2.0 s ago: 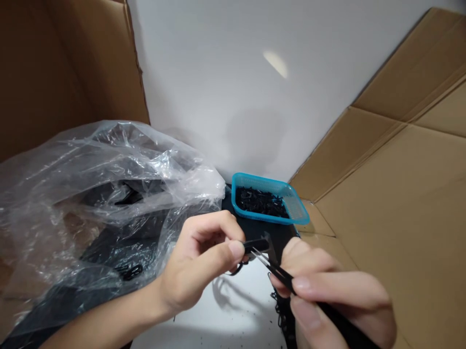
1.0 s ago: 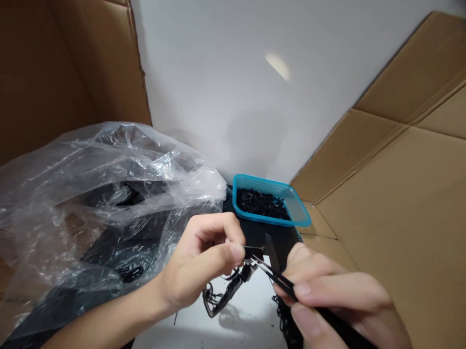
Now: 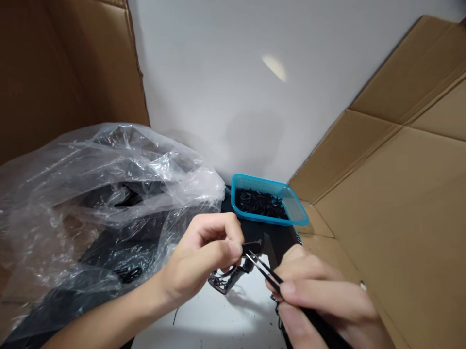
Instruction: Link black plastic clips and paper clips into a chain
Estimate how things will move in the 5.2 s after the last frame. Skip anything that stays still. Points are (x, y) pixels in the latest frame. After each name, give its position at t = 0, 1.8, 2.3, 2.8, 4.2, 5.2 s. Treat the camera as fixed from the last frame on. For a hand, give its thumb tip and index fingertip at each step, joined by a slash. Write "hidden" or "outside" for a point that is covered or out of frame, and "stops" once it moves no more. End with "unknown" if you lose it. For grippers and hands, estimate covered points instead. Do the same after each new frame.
black clip chain loop: (240, 267) (236, 247) (243, 275) (238, 253) (234, 287) (250, 307)
black tweezers: (299, 302) hidden hidden (337, 305) hidden (310, 265)
left hand: (243, 248)/(226, 264) (254, 246)/(245, 264) (254, 246)/(242, 265) (261, 257)/(240, 273) (262, 264)/(236, 276) (274, 292)/(253, 305)

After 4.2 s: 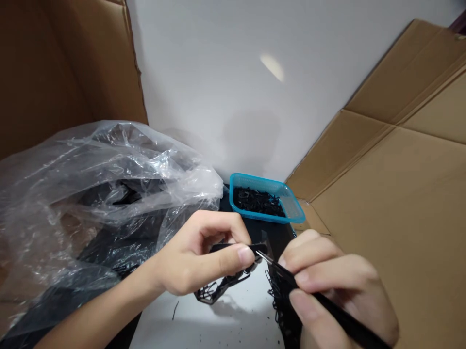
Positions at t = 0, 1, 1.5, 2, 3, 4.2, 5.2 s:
black clip chain loop: (233, 276) (248, 294) (241, 297) (250, 253) (236, 257) (237, 248) (228, 264)
black tweezers: hidden (305, 254) (336, 269) (315, 289) (309, 287) (297, 293) (299, 280)
left hand: (260, 254)/(235, 267) (271, 279)/(251, 293) (265, 270)/(245, 285) (256, 242)/(251, 260) (244, 245)/(239, 261) (246, 223)/(242, 228) (239, 243)/(235, 253)

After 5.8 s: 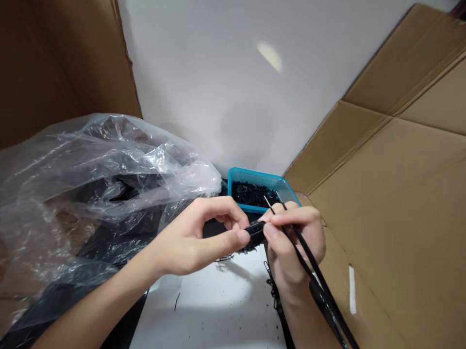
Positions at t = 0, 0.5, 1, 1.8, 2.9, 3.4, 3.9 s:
black clip chain loop: (248, 238) (248, 232) (239, 258) (240, 258) (248, 236) (250, 245) (246, 237)
black tweezers: (309, 271) (315, 281) (321, 292) (334, 297) (323, 299) (329, 299) (318, 300)
left hand: (252, 232)/(246, 239) (246, 226)/(240, 240) (247, 230)/(243, 245) (252, 235)/(239, 248) (245, 241)/(244, 257) (246, 242)/(241, 259) (245, 237)/(242, 252)

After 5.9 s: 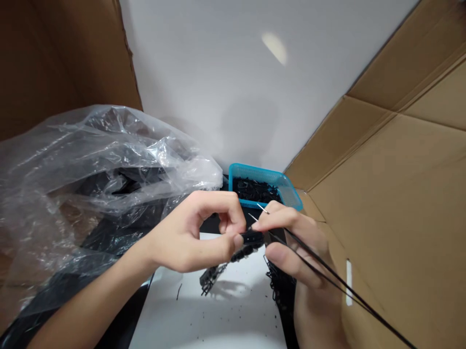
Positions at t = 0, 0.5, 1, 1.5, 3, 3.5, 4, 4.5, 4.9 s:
black clip chain loop: (237, 252) (248, 245) (243, 230) (243, 233) (233, 239) (240, 240) (247, 233) (253, 220) (252, 228)
black tweezers: (324, 273) (303, 276) (288, 283) (277, 288) hidden (325, 272) (356, 265) (373, 267) (375, 257)
left hand: (239, 236)/(233, 248) (237, 224)/(245, 228) (240, 228)/(245, 238) (234, 231)/(233, 246) (239, 216)/(236, 231) (249, 208)/(241, 226) (233, 230)/(250, 225) (229, 209)/(231, 202) (231, 192)/(239, 202)
right hand: (258, 245)/(255, 240) (256, 233)/(267, 248) (257, 232)/(257, 245) (248, 235)/(244, 245) unknown

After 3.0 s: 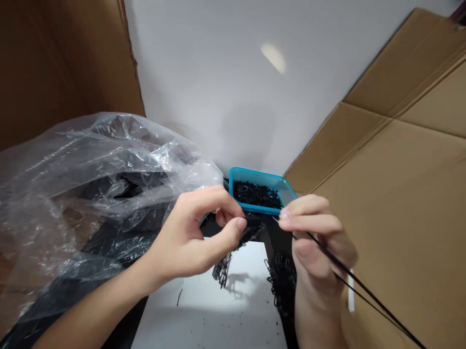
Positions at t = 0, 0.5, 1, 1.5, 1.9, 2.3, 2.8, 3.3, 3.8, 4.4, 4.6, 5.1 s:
black clip chain loop: (237, 242) (243, 243) (250, 236) (256, 223) (255, 231) (255, 222) (251, 213) (245, 217) (246, 209) (216, 297) (216, 299) (215, 300)
black tweezers: hidden (329, 275) (359, 269) (375, 271) (376, 261) (381, 255) (391, 257) (392, 254) (363, 251) outside (280, 334) (261, 294)
left hand: (242, 220)/(239, 234) (251, 211)/(244, 230) (236, 233)/(252, 229) (232, 213)/(234, 206) (234, 196)/(242, 206) (234, 194)/(237, 197) (222, 181)/(222, 179) (214, 174)/(214, 171) (211, 182)/(214, 178) (170, 344)/(177, 323) (167, 314)/(168, 304) (164, 324)/(174, 310)

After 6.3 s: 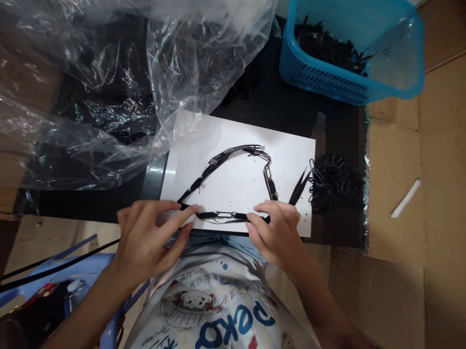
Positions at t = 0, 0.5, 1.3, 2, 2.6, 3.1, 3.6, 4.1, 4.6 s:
black clip chain loop: (229, 188) (236, 188) (230, 190) (226, 189) (223, 190) (230, 196) (220, 191) (223, 191) (224, 197)
black tweezers: (299, 189) (299, 189) (299, 189) (299, 189) (299, 189) (299, 189) (296, 197) (338, 181) (386, 312)
left hand: (182, 219)/(194, 209) (196, 203)/(196, 211) (175, 193)/(186, 198) (165, 208)/(172, 203) (160, 194)/(171, 190) (203, 207)/(216, 189) (226, 212)/(222, 225) (216, 208)/(212, 222) (223, 219)/(223, 233)
right hand: (251, 221)/(247, 221) (260, 206)/(264, 213) (267, 198)/(266, 205) (271, 210)/(266, 208) (272, 205)/(268, 204) (263, 219)/(260, 216) (296, 190)/(294, 185) (375, 202)/(361, 183) (323, 285)/(326, 290)

